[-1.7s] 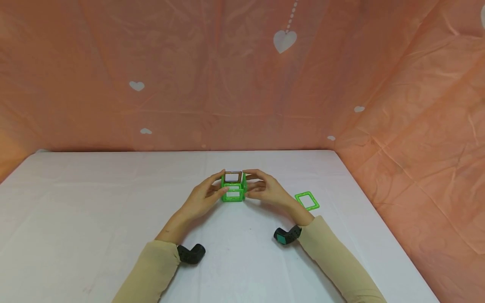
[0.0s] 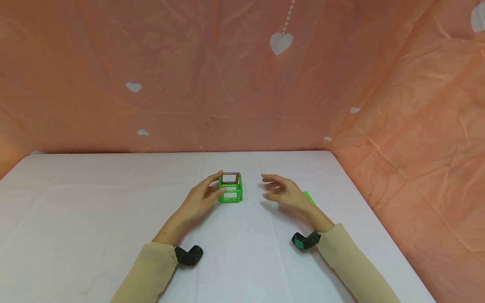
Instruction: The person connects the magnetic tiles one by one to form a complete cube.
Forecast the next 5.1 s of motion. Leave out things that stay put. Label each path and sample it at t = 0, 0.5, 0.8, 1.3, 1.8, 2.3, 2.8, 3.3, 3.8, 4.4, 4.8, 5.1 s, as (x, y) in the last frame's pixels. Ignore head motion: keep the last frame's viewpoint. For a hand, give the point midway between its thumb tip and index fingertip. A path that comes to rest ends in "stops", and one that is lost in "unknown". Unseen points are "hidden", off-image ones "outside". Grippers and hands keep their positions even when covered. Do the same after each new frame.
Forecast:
green square magnetic tile: (305, 199) (305, 199) (305, 199) (305, 199) (305, 201) (302, 200) (291, 194) (270, 185) (255, 181) (242, 179) (236, 180) (233, 180)
right hand: (260, 186) (274, 189) (278, 190) (289, 195) (298, 202) (293, 200) (282, 192) (261, 184) (248, 181) (234, 180) (228, 181) (225, 181)

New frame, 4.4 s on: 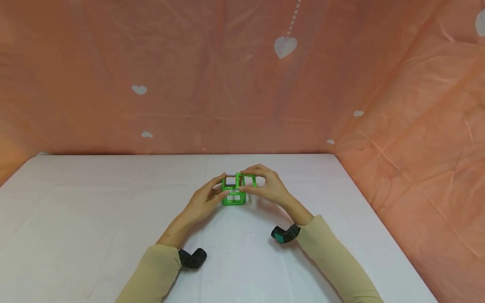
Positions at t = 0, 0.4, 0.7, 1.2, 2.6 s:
green square magnetic tile: (246, 181) (240, 182) (237, 182) stops

